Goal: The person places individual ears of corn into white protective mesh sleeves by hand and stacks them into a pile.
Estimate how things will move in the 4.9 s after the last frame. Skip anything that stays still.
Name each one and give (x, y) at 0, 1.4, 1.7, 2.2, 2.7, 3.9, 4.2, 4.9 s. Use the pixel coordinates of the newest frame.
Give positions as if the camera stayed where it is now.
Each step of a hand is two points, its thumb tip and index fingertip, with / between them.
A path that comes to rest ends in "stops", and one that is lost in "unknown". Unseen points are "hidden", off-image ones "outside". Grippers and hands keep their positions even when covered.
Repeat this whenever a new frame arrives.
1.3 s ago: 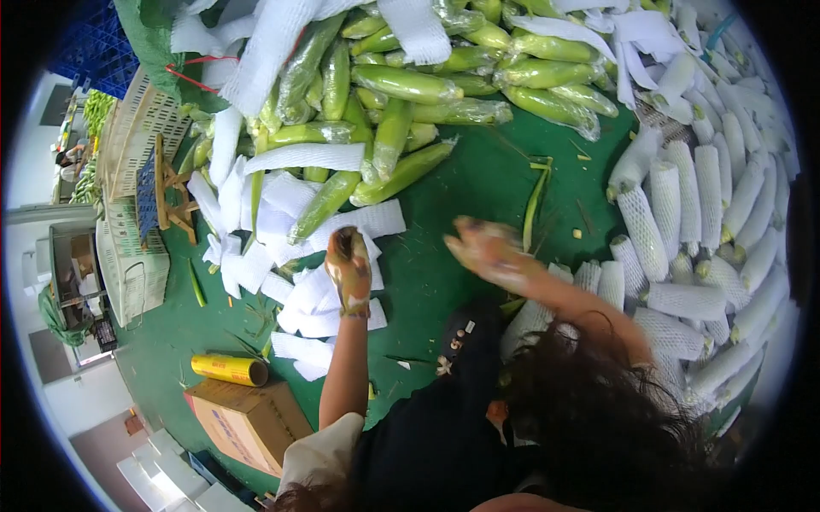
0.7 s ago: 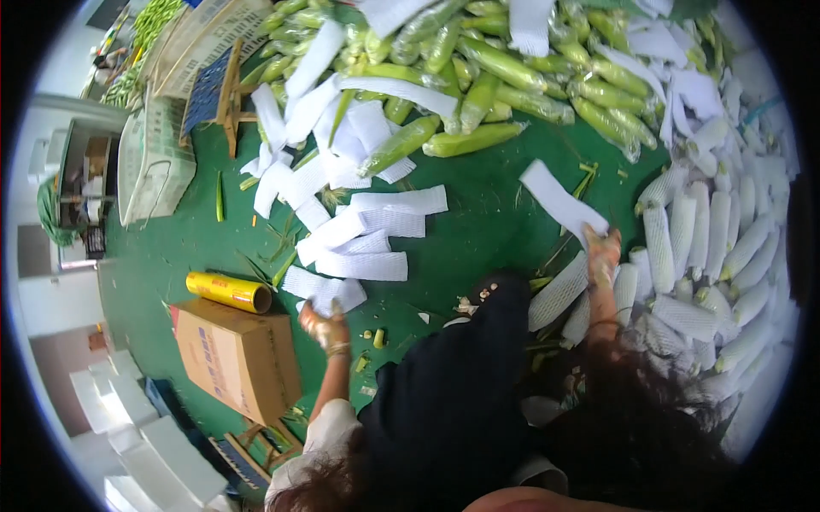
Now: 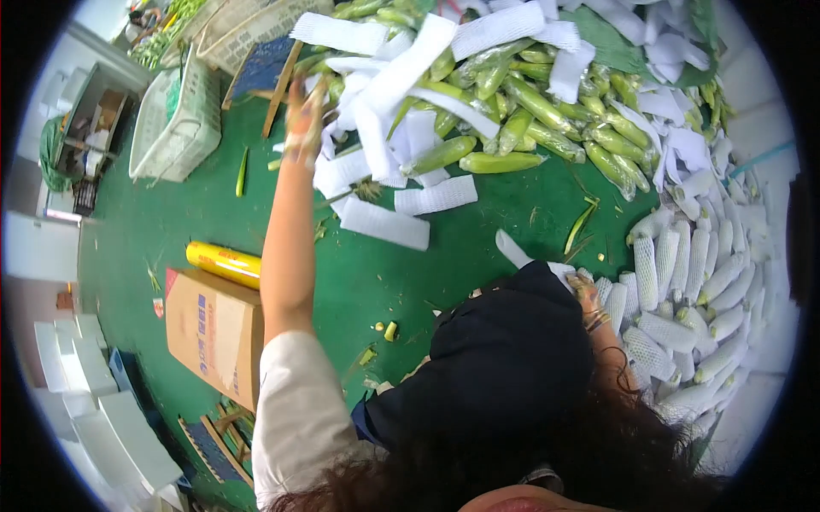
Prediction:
white foam mesh sleeve: (532, 260) (594, 349) (652, 404) (595, 270) (496, 210) (532, 221) (585, 261) (621, 254)
plastic-wrapped ear of corn: (442, 155) (442, 155) (442, 155) (442, 155) (442, 155) (533, 218) (590, 258) (623, 258)
white foam mesh sleeve: hidden hidden (445, 202) (445, 202) (445, 202) (445, 202) (445, 202) (503, 213)
plastic-wrapped ear of corn: (502, 163) (502, 163) (502, 163) (502, 163) (502, 163) (502, 163) (502, 163) (495, 193)
left hand: (324, 88)/(312, 77) (502, 157)/(504, 128) (495, 116)/(491, 120) (337, 121)/(338, 125) (475, 179)/(474, 167) (508, 214)/(517, 214) (553, 249)/(550, 249) (477, 210)/(482, 187)
right hand: (568, 290)/(571, 275) (643, 334)/(646, 332) (702, 403)/(721, 393) (613, 272)/(623, 257) (480, 186)/(481, 185) (544, 223)/(540, 225) (562, 270)/(558, 262) (526, 228)/(533, 227)

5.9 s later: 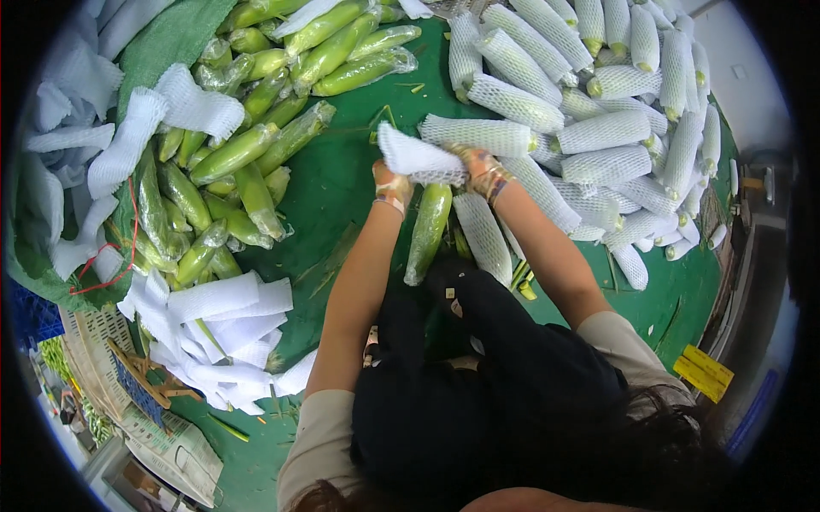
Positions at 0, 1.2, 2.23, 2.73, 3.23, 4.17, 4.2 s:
white foam mesh sleeve: (420, 156) (491, 200) hidden hidden hidden hidden hidden
plastic-wrapped ear of corn: (428, 233) (500, 189) hidden hidden hidden hidden hidden
white foam mesh sleeve: hidden hidden hidden (328, 248) (333, 320) (334, 329) (330, 332)
left hand: (399, 152)/(401, 145) (447, 222)/(456, 214) (251, 281)/(240, 278) (256, 290)/(241, 278) (237, 364)/(237, 352) (305, 328)/(293, 313) (306, 332)/(298, 318)
right hand: (441, 147)/(437, 151) (496, 196)/(470, 194) (250, 259)/(234, 228) (310, 211)/(296, 206) (346, 300)/(352, 292) (313, 264)/(305, 264) (322, 265)/(312, 264)

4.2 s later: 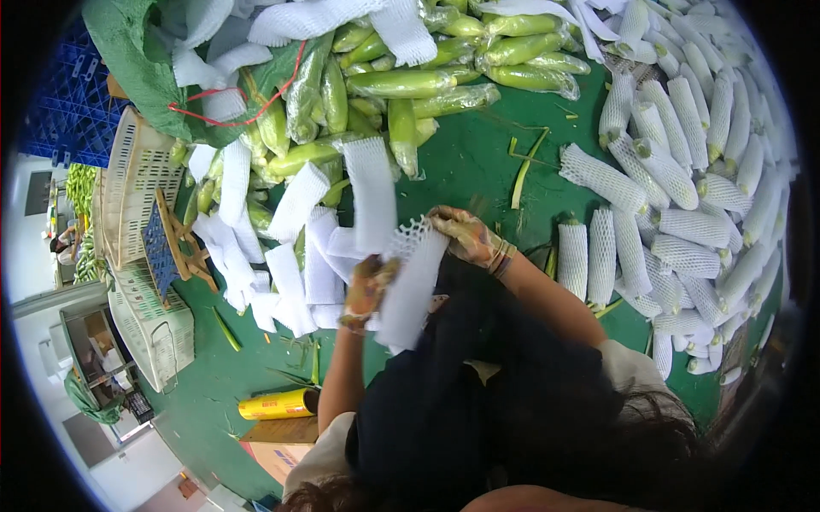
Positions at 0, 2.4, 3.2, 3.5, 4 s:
white foam mesh sleeve: (410, 284) (506, 171) hidden hidden hidden
plastic-wrapped ear of corn: (402, 134) (515, 168) hidden hidden hidden
white foam mesh sleeve: (372, 192) (372, 192) (387, 199) (481, 177) (483, 134)
left hand: (383, 274)/(380, 257) (446, 153)/(453, 162) (349, 215)/(353, 213) (442, 155)/(441, 142) (440, 143)/(433, 137)
right hand: (441, 219)/(430, 214) (493, 168)/(467, 169) (378, 175)/(382, 154) (459, 144)/(451, 138) (471, 149)/(468, 140)

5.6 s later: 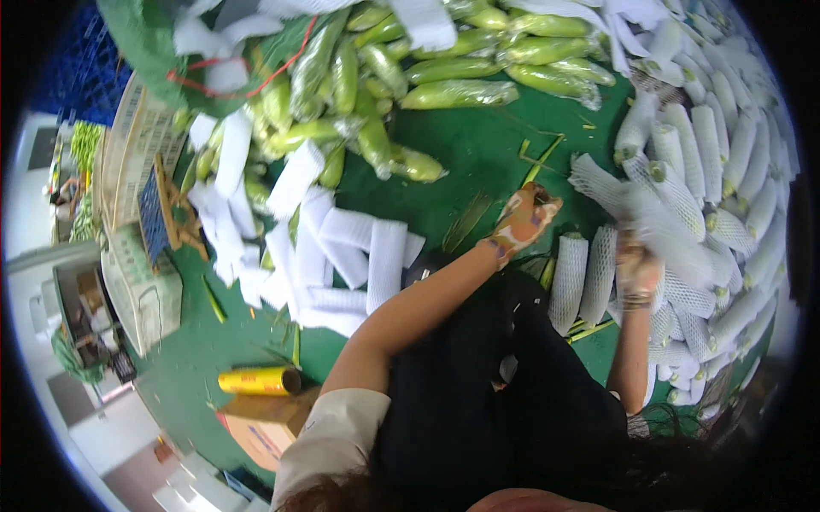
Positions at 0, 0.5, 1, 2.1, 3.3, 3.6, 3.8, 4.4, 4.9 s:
white foam mesh sleeve: (386, 265) (379, 280) (448, 240) (378, 256) hidden hidden hidden hidden hidden
plastic-wrapped ear of corn: (372, 134) (372, 134) (372, 134) (391, 159) hidden hidden hidden hidden hidden
white foam mesh sleeve: (295, 179) (295, 179) (295, 179) (295, 179) (332, 184) (378, 232) (445, 214) (374, 254) (424, 203)
plastic-wrapped ear of corn: (413, 164) (413, 164) (413, 164) (413, 164) (413, 164) (413, 164) (413, 164) (400, 182) (419, 198)
left hand: (544, 204)/(537, 201) (347, 258)/(350, 257) (366, 251)/(358, 235) (417, 208)/(421, 203) (337, 196)/(327, 176) (376, 199)/(385, 186) (392, 194)/(392, 178) (411, 190)/(416, 185) (422, 204)/(424, 197)
right hand: (641, 236)/(631, 221) (394, 255)/(388, 233) (475, 193)/(470, 183) (398, 209)/(394, 202) (364, 202)/(370, 163) (405, 191)/(411, 181) (406, 185)/(405, 183) (424, 197)/(443, 199) (448, 194)/(448, 192)

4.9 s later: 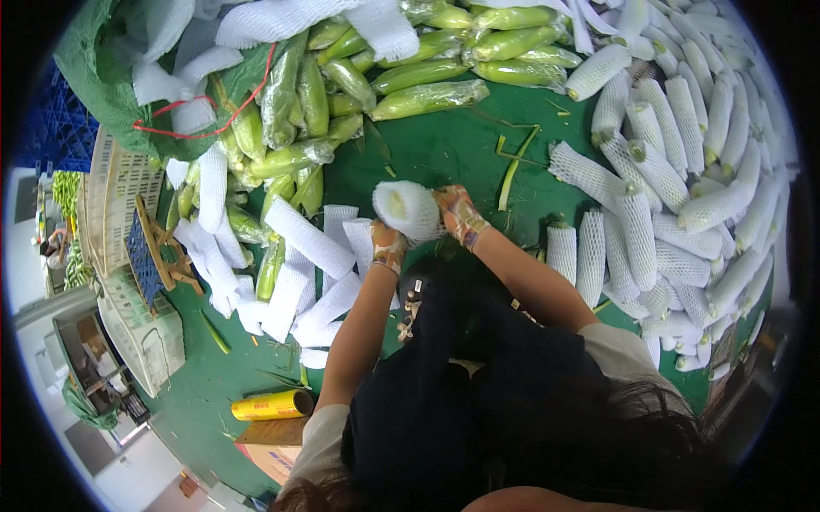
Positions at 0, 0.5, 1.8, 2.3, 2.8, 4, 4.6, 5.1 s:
white foam mesh sleeve: (309, 237) (309, 237) (405, 193) (419, 221) (350, 187) (409, 215) (722, 153) hidden
plastic-wrapped ear of corn: (290, 159) (290, 159) (290, 159) (290, 159) (276, 171) (407, 217) (719, 159) hidden
white foam mesh sleeve: hidden (367, 224) (367, 224) (367, 224) (367, 224) (367, 224) (367, 224) (433, 224)
left hand: (406, 211)/(406, 203) (432, 222)/(430, 209) (321, 187)/(318, 170) (349, 197)/(345, 179) (300, 167)/(298, 163) (381, 207)/(397, 193) (432, 209)/(434, 211) (347, 295)/(337, 281)
right hand: (430, 198)/(430, 196) (590, 155)/(566, 145) (342, 151)/(330, 154) (351, 168)/(349, 165) (308, 159)/(321, 142) (429, 188)/(425, 188) (601, 155)/(594, 147) (479, 212)/(488, 209)

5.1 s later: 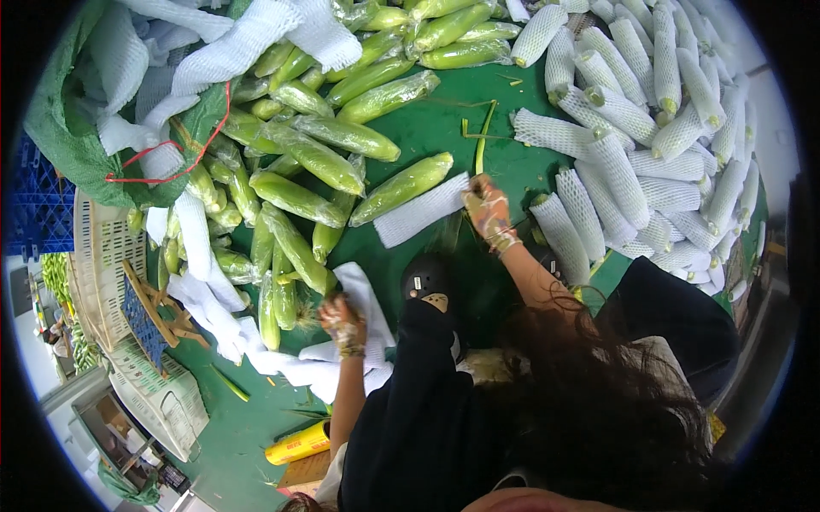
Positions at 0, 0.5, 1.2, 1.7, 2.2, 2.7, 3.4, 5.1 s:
white foam mesh sleeve: (423, 210) (533, 181) (496, 121) (344, 234) (390, 227) hidden hidden hidden
plastic-wrapped ear of corn: (402, 187) (402, 187) (402, 187) (394, 213) (389, 228) hidden hidden hidden
white foam mesh sleeve: hidden hidden hidden hidden hidden (367, 294) (377, 239) (375, 247)
left hand: (353, 308)/(340, 296) (474, 174)/(460, 163) (460, 143)/(460, 143) (357, 208)/(340, 192) (359, 234)/(347, 224) (366, 270)/(365, 269) (274, 278)/(267, 267) (382, 181)/(404, 180)
right hand: (466, 194)/(474, 189) (473, 163)/(460, 162) (507, 143)/(487, 138) (400, 189)/(389, 191) (400, 218)/(386, 215) (374, 255)/(375, 225) (400, 198)/(403, 199) (404, 190)/(401, 180)

